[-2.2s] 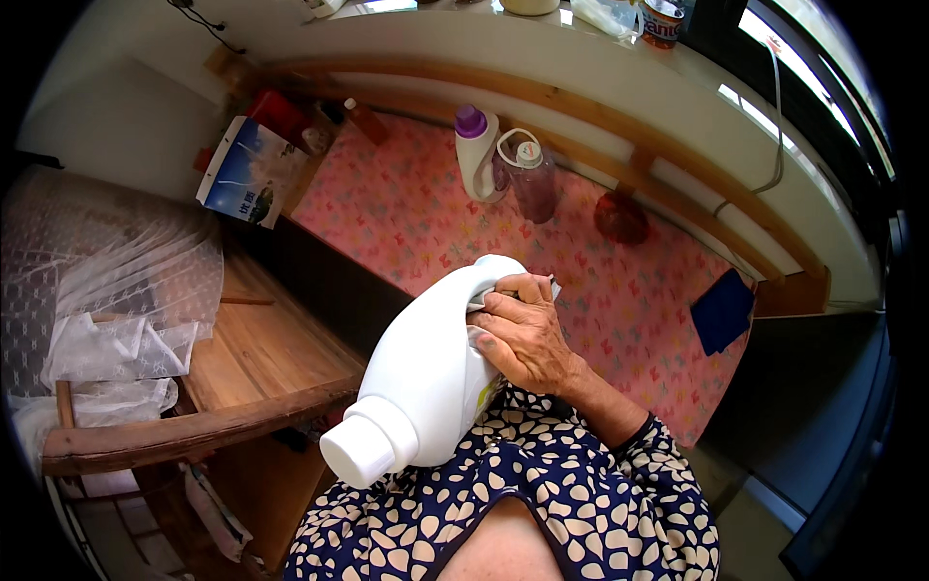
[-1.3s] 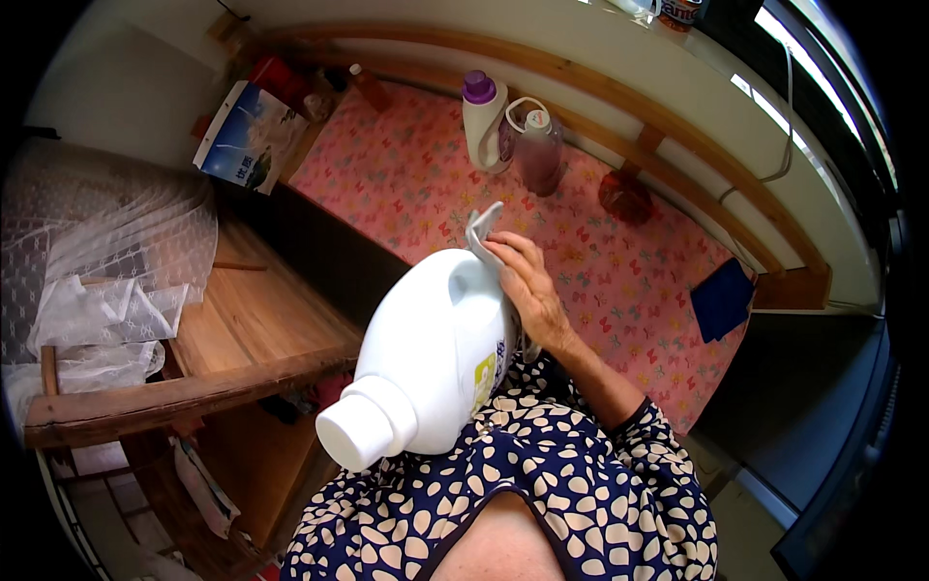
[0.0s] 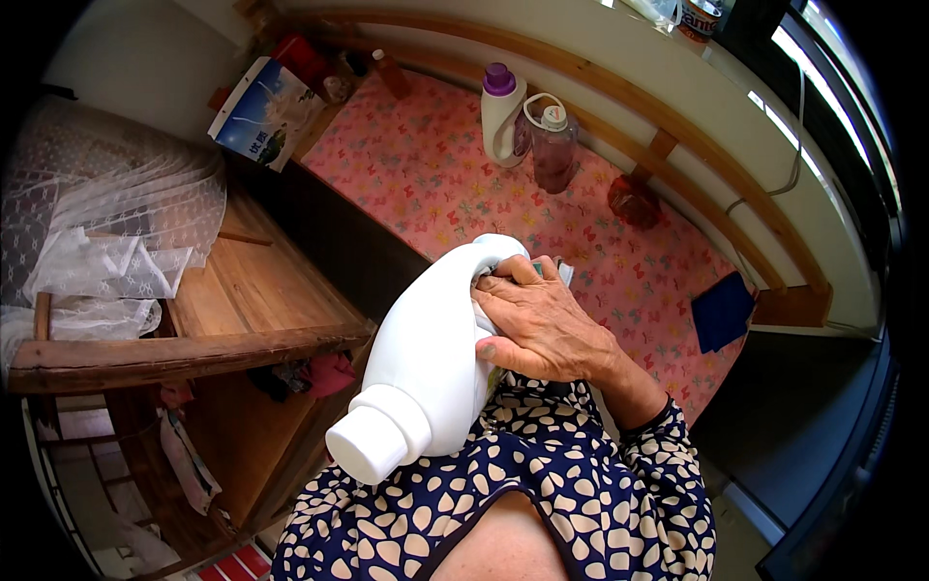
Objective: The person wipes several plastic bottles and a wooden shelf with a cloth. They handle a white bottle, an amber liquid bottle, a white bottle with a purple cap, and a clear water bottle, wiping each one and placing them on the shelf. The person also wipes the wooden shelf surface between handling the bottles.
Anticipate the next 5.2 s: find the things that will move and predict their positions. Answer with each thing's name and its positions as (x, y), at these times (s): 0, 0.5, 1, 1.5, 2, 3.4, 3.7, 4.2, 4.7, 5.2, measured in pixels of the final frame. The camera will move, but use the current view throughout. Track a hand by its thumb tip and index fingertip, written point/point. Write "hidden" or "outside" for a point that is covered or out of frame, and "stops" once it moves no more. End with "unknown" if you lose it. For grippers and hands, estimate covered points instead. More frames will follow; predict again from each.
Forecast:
white detergent bottle with white cap: hidden hidden hidden hidden hidden (495, 339) (489, 258) (462, 217) (416, 179) (400, 137)
light grey wiping cloth: (552, 273) (502, 338) (404, 290) (424, 329) (509, 249) (581, 304) (562, 280) (494, 263) (461, 185) (473, 277)
right hand: (482, 338)/(474, 307) (491, 382)/(476, 371) (455, 341)/(425, 319) (469, 388)/(441, 361) (527, 241)/(507, 241) (563, 330)/(561, 299) (548, 290)/(559, 274) (477, 271)/(492, 257) (460, 198)/(470, 181) (477, 260)/(478, 261)

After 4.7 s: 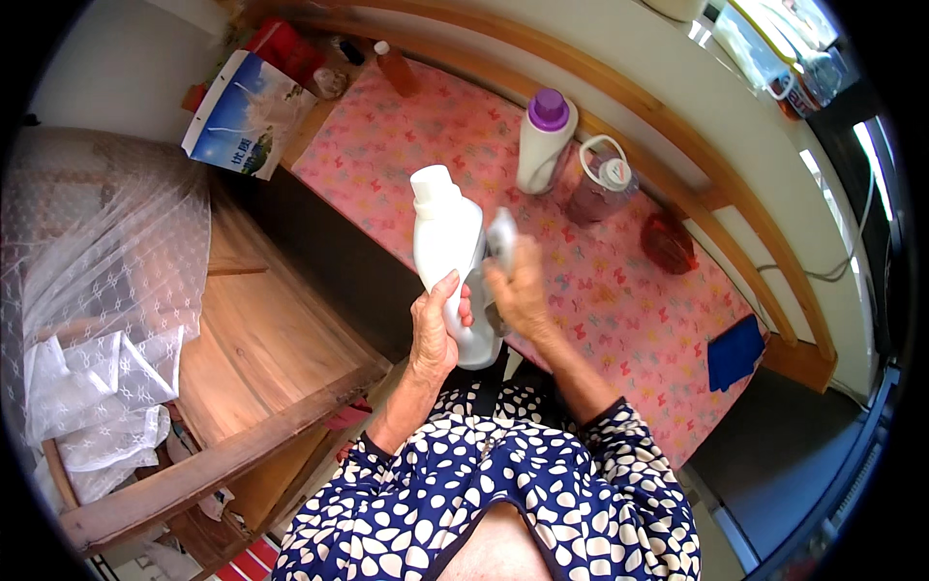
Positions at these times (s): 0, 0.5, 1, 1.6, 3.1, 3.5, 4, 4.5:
white detergent bottle with white cap: (453, 261) (423, 182) (432, 90) (427, 78) (435, 89) stops
white bottle with purple cap: (544, 144) (544, 144) (544, 144) (544, 144) (506, 178) (488, 251) (487, 252) (480, 246)
light grey wiping cloth: (499, 250) (501, 333) (529, 334) (536, 333) (557, 312) (499, 201) (509, 227) (504, 266)
left hand: (450, 276)/(462, 285) (443, 208)/(438, 220) (450, 111)/(449, 116) (444, 94)/(442, 99) (516, 212)/(510, 202) (498, 279)/(491, 269) (503, 286)/(491, 271) (490, 284)/(478, 262)
right hand: (498, 267)/(510, 245) (506, 316)/(506, 312) (532, 317)/(532, 316) (537, 317)/(538, 315) (564, 296)/(564, 288) (508, 220)/(503, 199) (462, 205)/(472, 211) (511, 234)/(507, 219)

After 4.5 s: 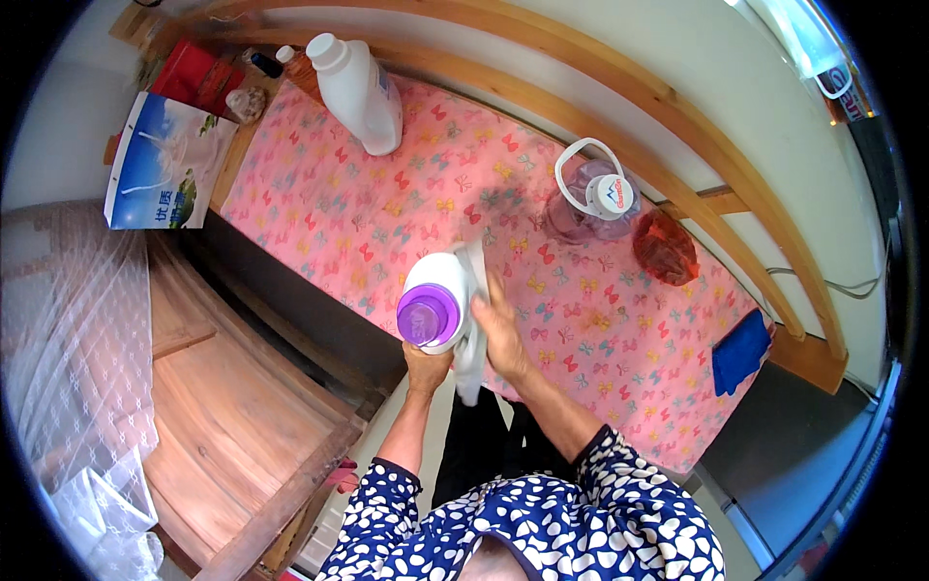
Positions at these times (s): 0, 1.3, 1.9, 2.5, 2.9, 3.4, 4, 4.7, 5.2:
white bottle with purple cap: (438, 301) (438, 305) (452, 296) (429, 317) (426, 308) (413, 306) (409, 310) (403, 309) (414, 321)
light grey wiping cloth: (472, 327) (423, 252) (466, 336) (423, 367) (444, 289) (478, 239) (459, 269) (461, 270) (486, 354)
left hand: (459, 334)/(440, 310) (467, 327)/(456, 314) (464, 320)/(465, 314) (409, 361)/(425, 335) (438, 309)/(423, 278) (476, 235)/(483, 225) (446, 268)/(455, 249) (461, 271)/(463, 254) (483, 307)/(469, 297)
right hand: (476, 287)/(469, 260) (451, 272)/(432, 257) (453, 348)/(478, 292) (452, 410)/(422, 361) (437, 295)/(433, 261) (449, 314)/(448, 281) (448, 308)/(445, 279) (452, 306)/(444, 273) (455, 294)/(443, 265)

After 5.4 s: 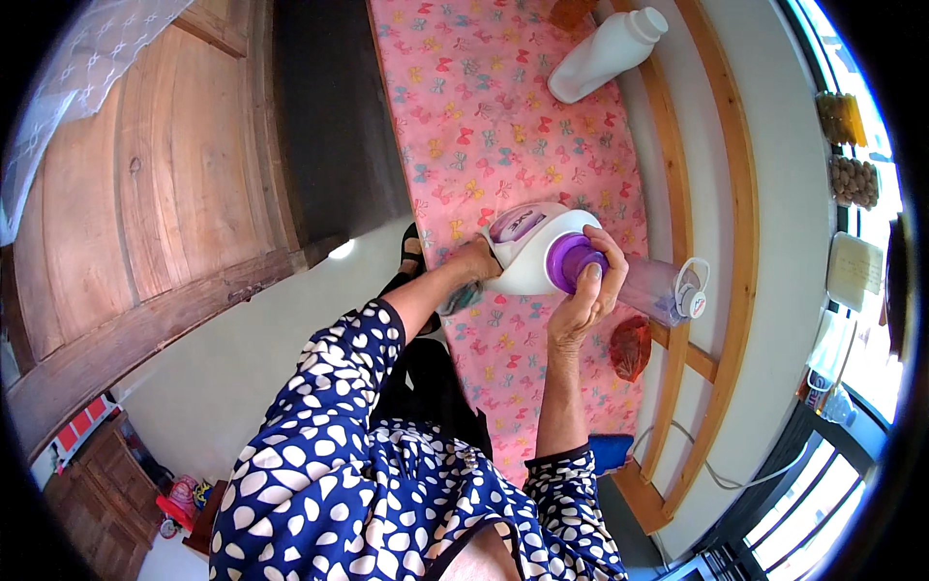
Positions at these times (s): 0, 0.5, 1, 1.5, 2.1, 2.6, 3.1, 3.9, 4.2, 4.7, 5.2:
white bottle with purple cap: (537, 248) (547, 250) (551, 255) (556, 249) (554, 261) (548, 223) (505, 210) (499, 200) (507, 206) (503, 208) (515, 205)
light grey wiping cloth: (464, 293) (470, 304) (553, 191) (596, 153) (579, 208) (554, 214) (534, 168) (500, 122) (513, 109) (510, 135) (541, 186)
left hand: (504, 270)/(487, 247) (494, 266)/(493, 256) (560, 210)/(570, 204) (611, 138)/(612, 164) (557, 312)/(573, 214) (550, 249)/(552, 179) (492, 196)/(485, 140) (486, 173)/(471, 127) (475, 137)/(477, 125) (519, 189)/(492, 137) (516, 184)/(491, 134)
right hand: (594, 264)/(595, 235) (590, 256)/(589, 230) (586, 260)/(586, 235) (618, 245)/(631, 213) (594, 259)/(585, 227) (575, 210)/(561, 191) (526, 191)/(527, 184) (524, 135)/(508, 133) (494, 168)/(511, 138) (520, 177)/(524, 148) (550, 194)/(544, 190)

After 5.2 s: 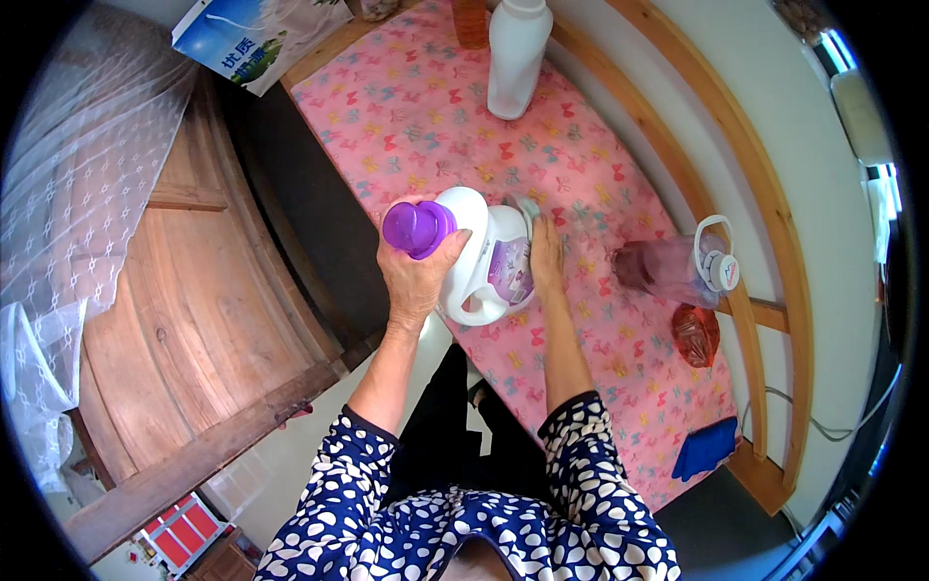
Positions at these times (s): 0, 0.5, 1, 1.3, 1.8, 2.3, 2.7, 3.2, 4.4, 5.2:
white bottle with purple cap: (476, 257) (487, 263) (475, 282) (503, 288) (540, 279) (544, 269) (580, 158) (591, 90) (598, 99) (598, 99)
clear water bottle with white handle: (674, 269) (674, 269) (674, 269) (674, 269) (674, 269) (674, 269) (674, 269) (674, 269) (679, 270) (655, 418)
light grey wiping cloth: (527, 214) (504, 274) (487, 207) (501, 201) (571, 270) (501, 374) (521, 291) (535, 210) (705, 345) (727, 413)
left hand: (469, 236)/(424, 201) (483, 225)/(442, 195) (481, 239)/(440, 210) (529, 286)/(474, 226) (544, 324)/(500, 304) (540, 315)/(529, 294) (561, 218)/(554, 200) (569, 141)/(566, 125) (665, 301)/(672, 229) (653, 440)/(641, 350)
right hand: (537, 218)/(535, 214) (470, 313)/(497, 286) (511, 273)/(510, 242) (537, 226)/(527, 206) (565, 293)/(559, 281) (507, 321)/(496, 313) (533, 238)/(522, 229) (547, 170)/(537, 164) (705, 352)/(716, 330) (707, 440)/(726, 418)

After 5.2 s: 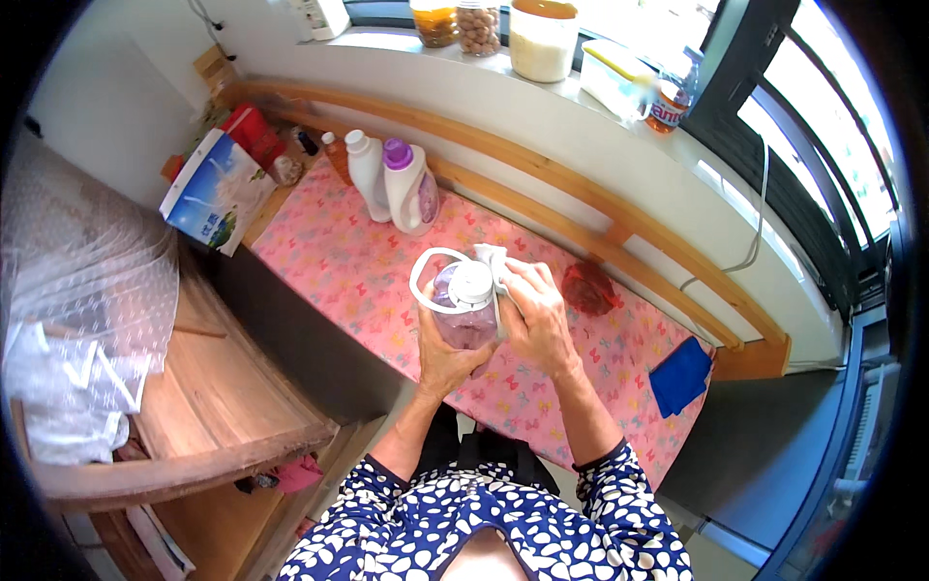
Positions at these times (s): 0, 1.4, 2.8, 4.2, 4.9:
clear water bottle with white handle: (464, 309) (381, 344) (413, 410) (389, 398) (355, 369)
light grey wiping cloth: (495, 276) (440, 345) (434, 346) (430, 376) (407, 361)
left hand: (496, 334)/(439, 281) (428, 378)/(350, 310) (424, 423)/(390, 337) (396, 450)/(358, 314) (349, 413)/(363, 304)
right hand: (504, 302)/(494, 278) (452, 371)/(444, 346) (456, 380)/(444, 325) (415, 364)/(399, 327) (421, 392)/(420, 340)

